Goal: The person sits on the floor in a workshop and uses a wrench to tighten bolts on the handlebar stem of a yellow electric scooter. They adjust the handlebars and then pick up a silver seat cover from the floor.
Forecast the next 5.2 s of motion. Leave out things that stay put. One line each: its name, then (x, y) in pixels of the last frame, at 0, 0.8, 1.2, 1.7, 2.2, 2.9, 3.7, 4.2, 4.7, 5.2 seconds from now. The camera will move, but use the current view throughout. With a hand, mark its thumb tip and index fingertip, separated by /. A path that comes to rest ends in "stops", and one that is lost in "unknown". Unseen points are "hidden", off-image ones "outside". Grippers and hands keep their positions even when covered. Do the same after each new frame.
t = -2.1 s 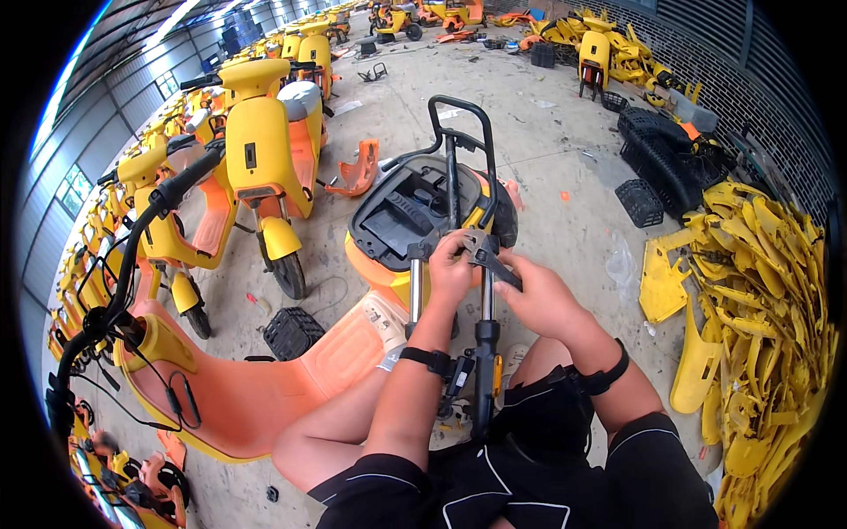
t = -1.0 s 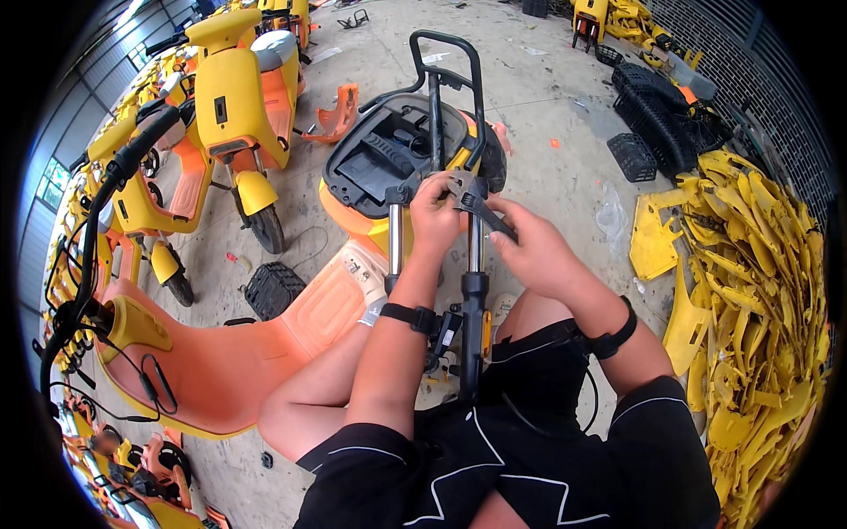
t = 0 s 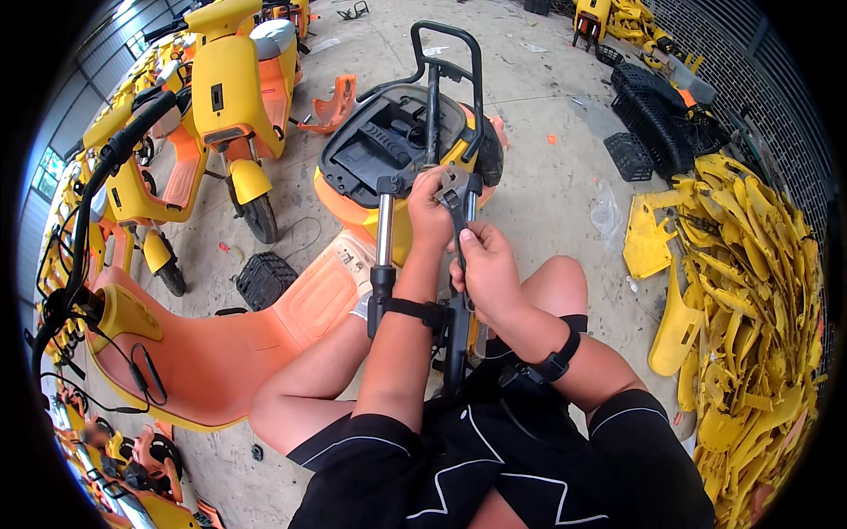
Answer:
adjustable wrench: (459, 227) (436, 224) (440, 220) (480, 197) (499, 175) (492, 164) (485, 167) (486, 174) (487, 194) (482, 231)
black and chrome scooter front fork: (470, 214) (468, 216) (470, 203) (468, 236) (468, 235) (467, 235) (466, 234) (466, 235) (466, 238) (463, 243)
right hand: (464, 229)/(455, 234) (428, 235)/(433, 229) (426, 231)/(427, 220) (491, 201)/(486, 203) (515, 168)/(521, 176) (501, 154)/(510, 161) (494, 161)/(506, 165) (499, 180)/(508, 174) (490, 203)/(499, 203) (481, 235)/(468, 239)

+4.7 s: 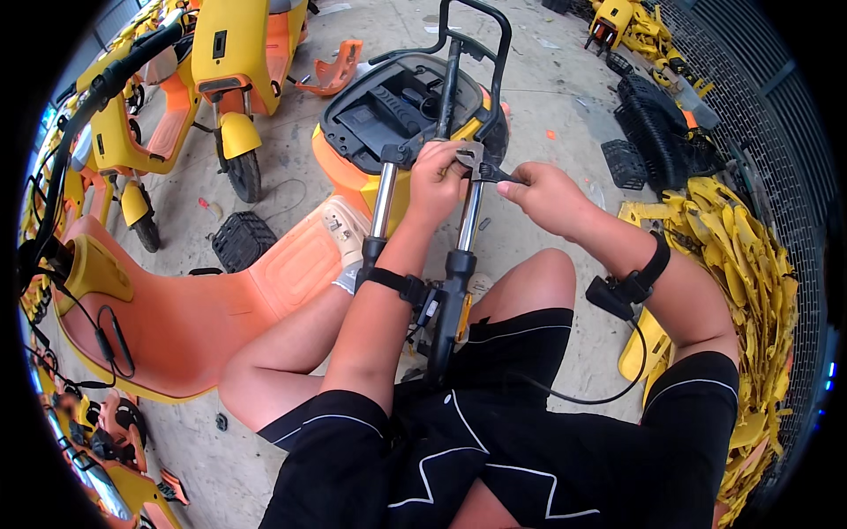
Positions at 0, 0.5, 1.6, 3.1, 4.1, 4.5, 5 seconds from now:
adjustable wrench: (499, 176) (492, 213) (465, 204) (402, 146) (398, 163) (391, 148) (388, 146)
black and chrome scooter front fork: (468, 218) (464, 223) (473, 196) (468, 202) (472, 232) (473, 221) (476, 213)
left hand: (466, 162)/(470, 148) (456, 161)/(467, 147) (451, 247)/(459, 249) (456, 256)/(464, 244) (370, 167)/(378, 163) (369, 177)/(369, 158) (402, 215)/(391, 223)
right hand: (502, 186)/(509, 188) (491, 217)/(476, 219) (464, 214)/(447, 224) (350, 193)/(347, 179) (381, 171)/(375, 177) (332, 158)/(338, 151) (336, 157)/(337, 151)

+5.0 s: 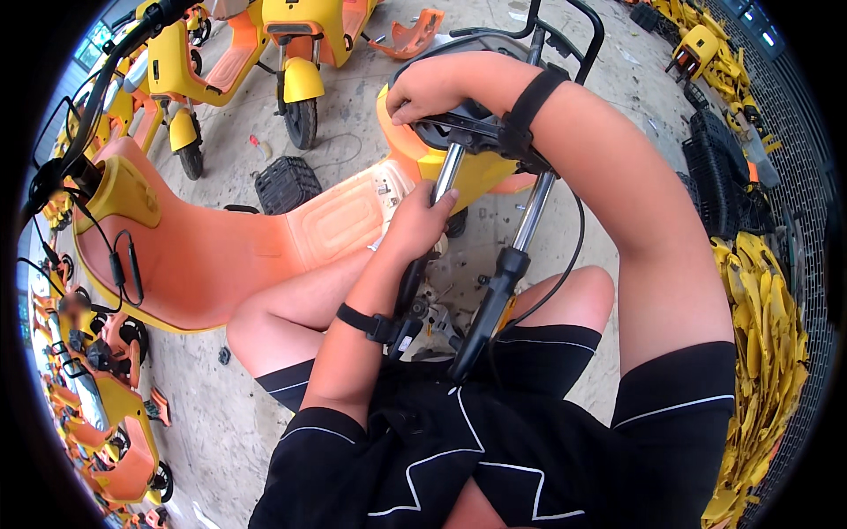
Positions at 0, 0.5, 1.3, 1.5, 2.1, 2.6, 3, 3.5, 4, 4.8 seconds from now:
adjustable wrench: (457, 122) (502, 94) (593, 117) (603, 139) (586, 218) (516, 228) (518, 202) (508, 180) (463, 138) (565, 104)
black and chrome scooter front fork: (532, 212) (532, 215) (533, 210) (533, 208) (533, 213) (535, 210) (537, 192) (538, 185) (523, 226) (528, 210)
left hand: (456, 195)/(443, 201) (453, 192)/(442, 197) (453, 189)/(430, 185) (453, 187)/(431, 182) (456, 188)/(445, 177) (456, 187)/(445, 172) (456, 188)/(445, 173) (453, 187)/(446, 171) (457, 192)/(448, 182) (453, 189)/(440, 186)
right hand: (400, 122)/(403, 115) (455, 55)/(456, 49) (623, 74)/(633, 89) (646, 115)/(661, 134) (598, 268)/(632, 284) (487, 300)/(519, 306) (485, 297)/(499, 283) (447, 263)/(453, 252) (407, 117)/(423, 109) (570, 48)/(573, 62)

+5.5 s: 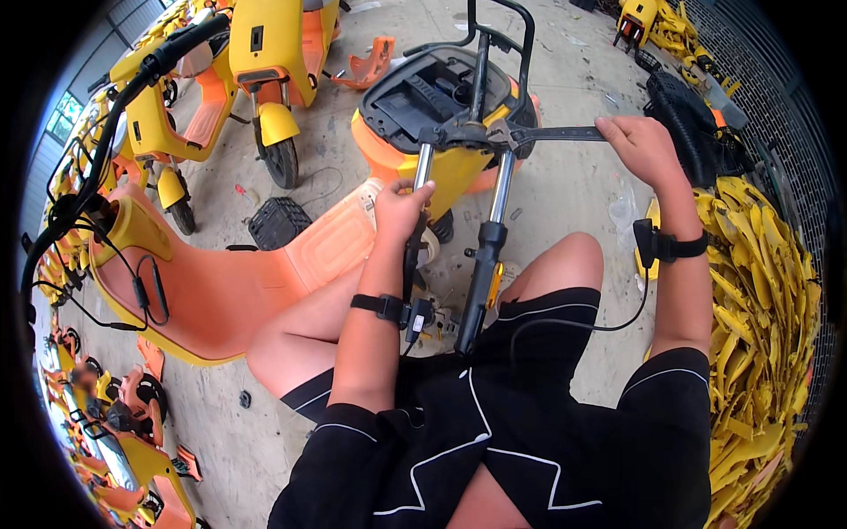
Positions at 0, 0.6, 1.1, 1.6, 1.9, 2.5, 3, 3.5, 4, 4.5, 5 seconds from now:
adjustable wrench: (553, 134) (517, 196) (507, 177) (468, 142) (434, 124) (483, 83) (545, 104) (524, 198) (482, 140) (449, 101) (458, 92)
black and chrome scooter front fork: (502, 188) (500, 193) (503, 197) (497, 233) (505, 199) (502, 194) (500, 189) (503, 192) (504, 221) (511, 190) (511, 188)
left hand: (432, 184)/(421, 188) (425, 183)/(422, 188) (426, 266)/(411, 257) (426, 263)/(413, 261) (425, 263)/(413, 264) (423, 261)/(412, 262) (424, 258)/(413, 258) stops
right hand: (598, 123)/(618, 142) (528, 259)/(556, 247) (537, 266)/(513, 235) (404, 224)/(408, 205) (377, 121)/(380, 112) (459, 37)/(470, 36) (570, 65)/(585, 79) (531, 264)/(563, 253) (381, 172)/(379, 152) (389, 83)/(385, 71) (405, 69)/(407, 67)

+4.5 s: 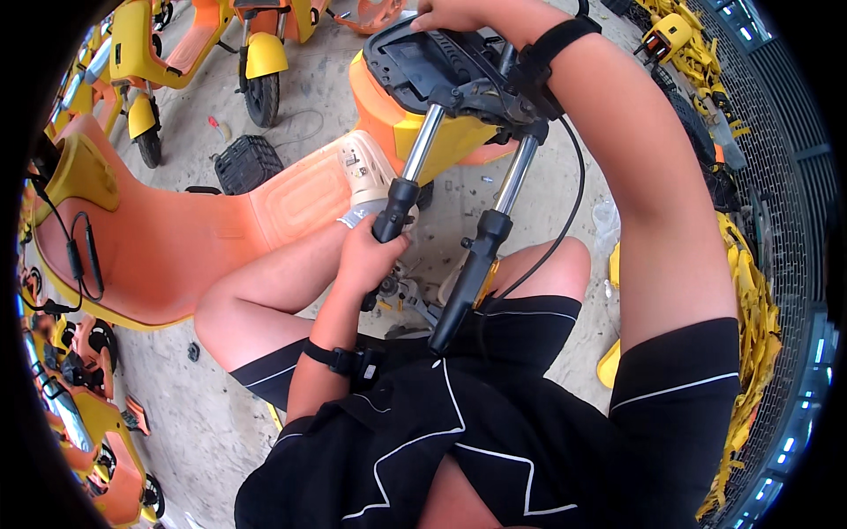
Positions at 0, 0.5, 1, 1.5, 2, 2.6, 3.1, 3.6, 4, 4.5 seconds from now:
adjustable wrench: (474, 63) (486, 57) (487, 68) (486, 76) (506, 77) (506, 78) (510, 109) (522, 91) (555, 110) (501, 190)
black and chrome scooter front fork: (515, 176) (515, 173) (514, 180) (501, 190) (494, 192) (508, 178) (511, 177) stops
left hand: (407, 237)/(396, 232) (408, 236)/(398, 229) (410, 238)/(396, 233) (404, 243)/(392, 237) (400, 243)/(390, 239) (405, 238)/(393, 233) (409, 237)/(396, 233) (408, 238)/(395, 229) (389, 203)/(366, 162) (494, 153)/(496, 155)
right hand: (410, 27)/(407, 14) (432, 16)/(433, 16) (442, 20)/(427, 20) (453, 25)/(437, 30) (498, 18)/(490, 18) (508, 48)/(486, 39) (517, 93)/(500, 90) (532, 77)/(515, 67) (556, 124)/(536, 111) (505, 209)/(481, 204)

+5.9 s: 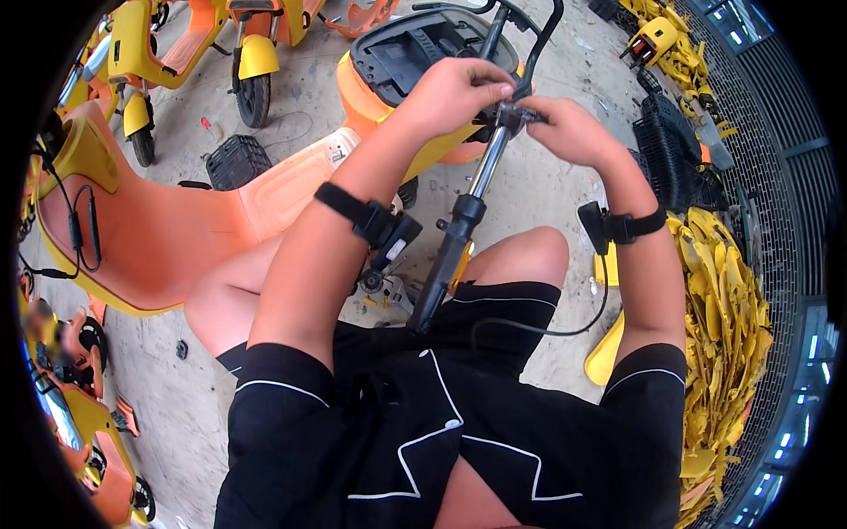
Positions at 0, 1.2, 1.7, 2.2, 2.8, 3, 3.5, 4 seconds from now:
adjustable wrench: (529, 116) (533, 125) (548, 135) (539, 139) (536, 141) (534, 142) (532, 155) (520, 162)
left hand: (508, 93)/(508, 87) (498, 102)/(502, 94) (461, 135)/(455, 114) (457, 266)/(447, 260) (460, 287)/(442, 253) stops
right hand: (533, 128)/(515, 111) (544, 137)/(547, 127) (565, 154)/(576, 152) (558, 155)/(559, 167) (553, 156)/(556, 171) (551, 157)/(554, 174) (544, 168)/(543, 187) (526, 176)/(520, 196)

